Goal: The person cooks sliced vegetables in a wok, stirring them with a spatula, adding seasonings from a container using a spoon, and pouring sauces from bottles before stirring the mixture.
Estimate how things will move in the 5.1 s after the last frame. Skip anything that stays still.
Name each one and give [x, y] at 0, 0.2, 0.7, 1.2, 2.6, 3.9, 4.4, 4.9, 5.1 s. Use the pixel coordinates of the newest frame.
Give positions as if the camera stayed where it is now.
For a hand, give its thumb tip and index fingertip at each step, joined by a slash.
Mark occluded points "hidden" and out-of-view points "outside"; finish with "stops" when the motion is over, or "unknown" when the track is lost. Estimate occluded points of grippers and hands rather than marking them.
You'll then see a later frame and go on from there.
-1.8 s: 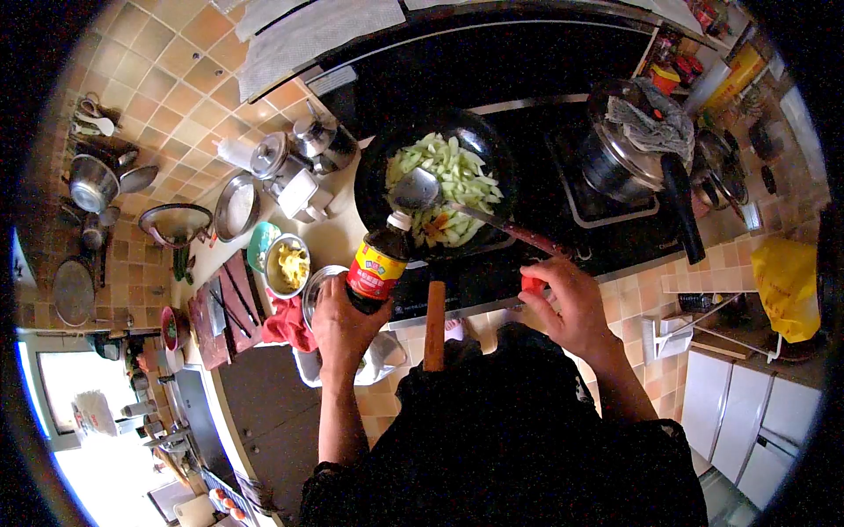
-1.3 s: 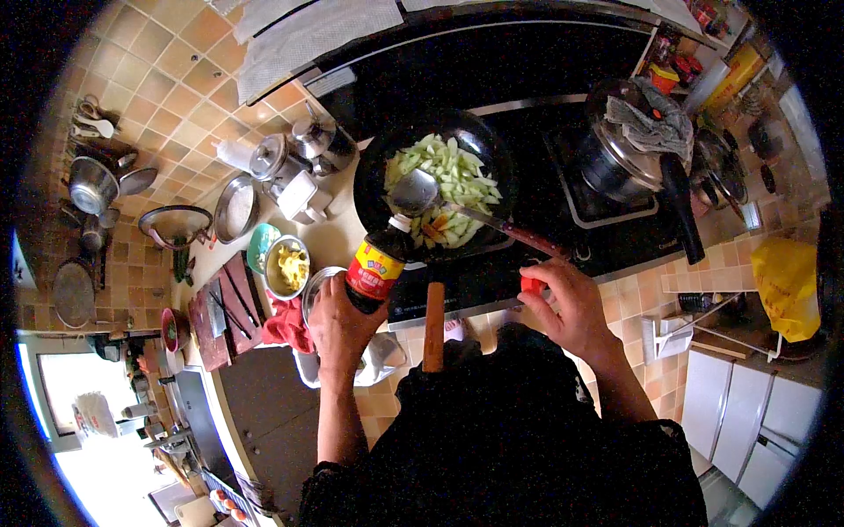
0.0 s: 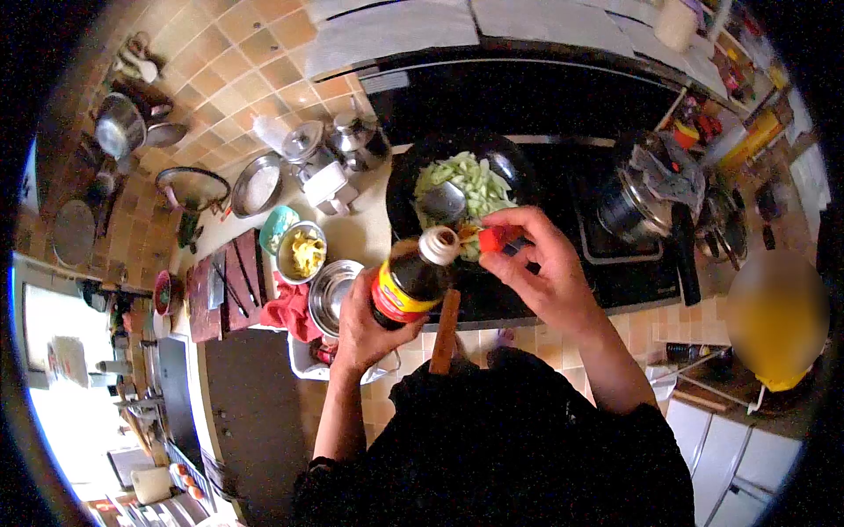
dark sauce bottle with yellow and red label: [407, 286] [392, 309] [366, 338] [351, 305] [297, 387] [366, 345] [392, 338] [282, 247] [219, 52]
red bottle cap: [492, 241] [447, 267] [431, 310] [414, 266] [405, 219] [403, 319] [444, 316] [278, 183] outside
left hand: [422, 317]/[385, 271] [413, 335]/[380, 285] [392, 367]/[368, 308] [383, 332]/[349, 278] [352, 402]/[320, 375] [395, 368]/[367, 322] [409, 358]/[379, 314] [352, 276]/[294, 226] [285, 67]/[248, 56]
right hand: [485, 259]/[489, 224] [455, 289]/[436, 254] [416, 337]/[434, 299] [416, 296]/[411, 241] [425, 222]/[419, 206] [423, 320]/[388, 306] [437, 330]/[443, 303] [498, 279]/[484, 198] [560, 298]/[562, 252]

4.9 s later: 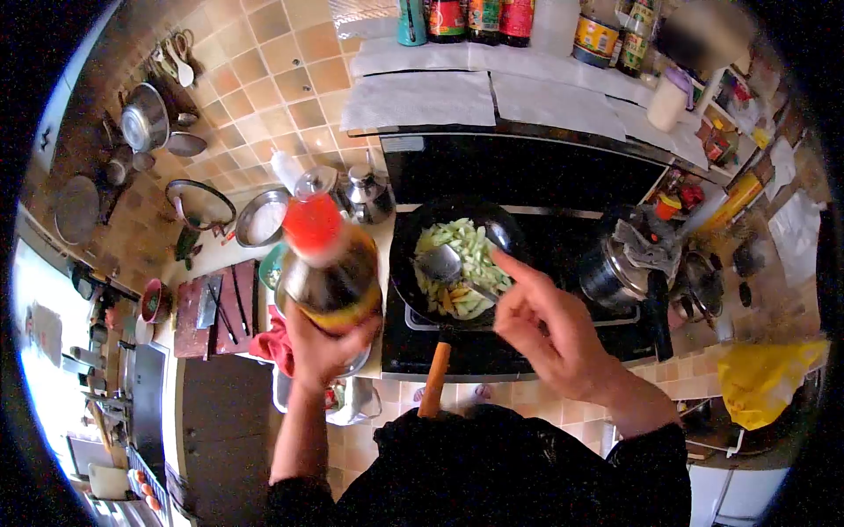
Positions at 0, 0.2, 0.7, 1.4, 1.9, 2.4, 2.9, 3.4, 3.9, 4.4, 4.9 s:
dark sauce bottle with yellow and red label: [332, 281] [305, 97] [392, 25] outside outside [372, 4] outside hidden hidden hidden hidden
red bottle cap: [313, 224] [234, 4] hidden hidden hidden hidden hidden hidden hidden hidden hidden
metal spatula with dark red handle: [480, 290] [480, 290] [480, 290] [489, 290] [483, 287] [483, 289] [477, 299] [507, 292] [494, 245] [491, 294] [520, 287]
sliced pale green vegetables: [463, 265] [463, 265] [463, 265] [463, 265] [463, 265] [463, 265] [463, 265] [454, 262] [450, 261] [439, 270] [446, 255]
left hand: [371, 316]/[322, 265] [350, 126]/[313, 103] [415, 23]/[382, 13] outside outside outside [372, 131]/[345, 110] [411, 369]/[425, 373] [433, 378]/[448, 384] stops
right hand: [501, 326]/[496, 263] [544, 350]/[548, 311] [600, 379]/[597, 364] [549, 346]/[561, 318] [543, 347]/[554, 322] [530, 344]/[543, 317] [506, 341]/[518, 320] [549, 308]/[543, 290] [528, 251]/[527, 239] [538, 299]/[531, 282] [564, 286]/[567, 272]

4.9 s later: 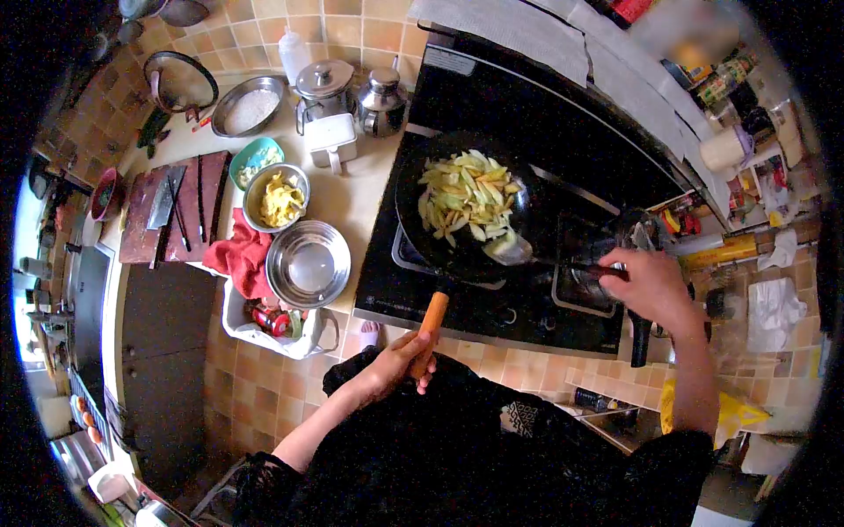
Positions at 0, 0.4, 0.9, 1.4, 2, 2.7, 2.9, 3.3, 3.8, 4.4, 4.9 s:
metal spatula with dark red handle: [554, 262] [514, 217] [522, 242] [538, 265] [548, 213] [504, 235] [522, 204] [536, 231] [559, 222] [517, 236] [524, 250]
sliced pale green vegetables: [466, 196] [441, 191] [458, 199] [465, 216] [458, 216] [448, 202] [455, 192] [474, 214] [460, 214] [451, 200] [459, 209]
right hand: [601, 278]/[604, 264] [571, 263]/[573, 243] [564, 268]/[560, 269] [585, 292]/[590, 278] [587, 224]/[586, 213] [563, 251]/[562, 243] [574, 230]/[572, 228] [581, 251]/[583, 233] [594, 238]/[591, 221] [553, 248]/[554, 236] [577, 268]/[580, 251]

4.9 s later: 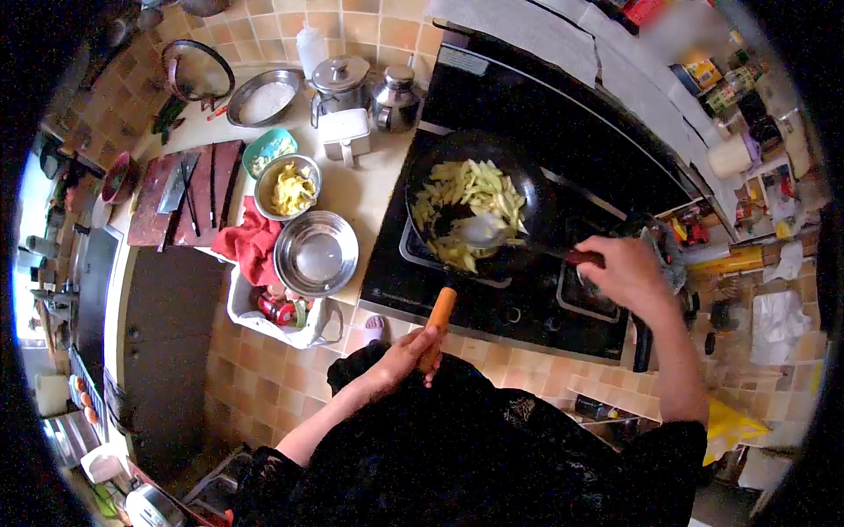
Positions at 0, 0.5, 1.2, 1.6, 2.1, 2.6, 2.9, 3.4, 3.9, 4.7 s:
metal spatula with dark red handle: [530, 245] [566, 214] [525, 242] [532, 212] [523, 223] [544, 198] [527, 247] [512, 230] [538, 244] [521, 255]
right hand: [582, 265]/[586, 249] [618, 242]/[616, 227] [579, 257]/[577, 239] [569, 227]/[568, 214] [578, 244]/[574, 223] [600, 221]/[597, 200] [585, 258]/[585, 243] [559, 258]/[560, 244] [579, 314]/[590, 297] [553, 320]/[566, 303]

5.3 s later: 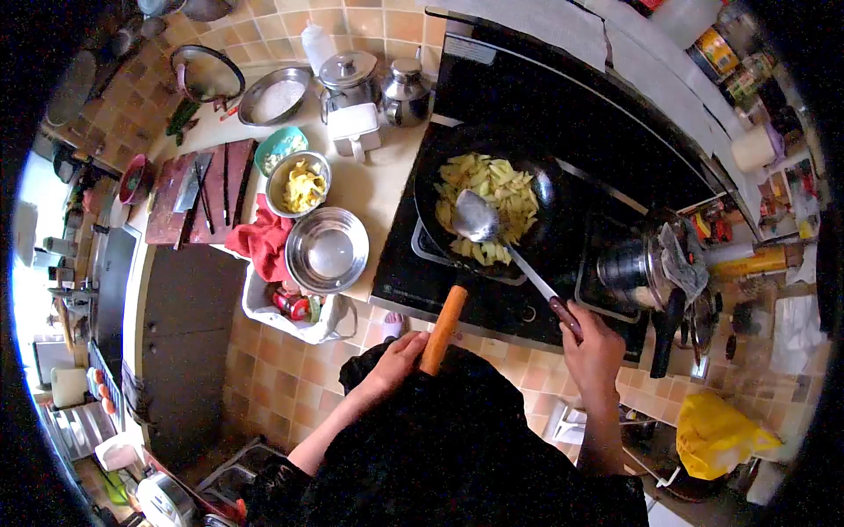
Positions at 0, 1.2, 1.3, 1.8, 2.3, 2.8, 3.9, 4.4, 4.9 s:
metal spatula with dark red handle: [517, 260] [514, 258] [521, 251] [505, 248] [568, 230] [541, 239] [546, 245] [523, 227] [291, 327]
left hand: [423, 334]/[433, 339] [422, 336]/[431, 337] [423, 336]/[431, 337] [424, 335]/[430, 334] [421, 333]/[432, 333] [420, 336]/[430, 337] [417, 334]/[428, 333] [416, 338]/[429, 337] [330, 398]/[338, 393]
right hand: [565, 326]/[576, 304] [554, 318]/[565, 300] [556, 314]/[569, 296] [538, 312]/[551, 296] [587, 297]/[600, 285] [565, 302]/[579, 287] [570, 308]/[585, 294] [555, 301]/[569, 287] [369, 344]/[358, 321]

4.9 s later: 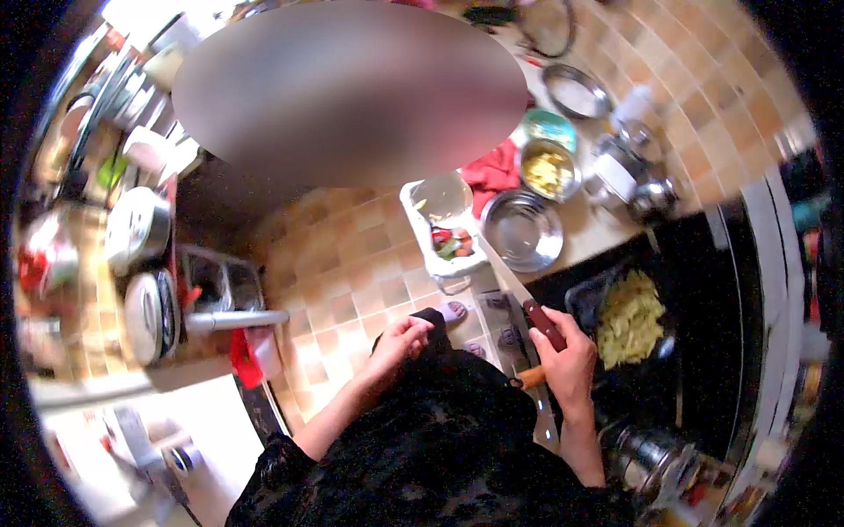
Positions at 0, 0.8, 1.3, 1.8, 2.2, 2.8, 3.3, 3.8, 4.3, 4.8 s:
metal spatula with dark red handle: [493, 260] [281, 438] [305, 414] [338, 382] [447, 366] [474, 332] [490, 304] [617, 295] [658, 394] [664, 389]
left hand: [423, 325]/[429, 329] [264, 459]/[273, 460] unknown
right hand: [536, 333]/[547, 311] [337, 437]/[322, 423] unknown

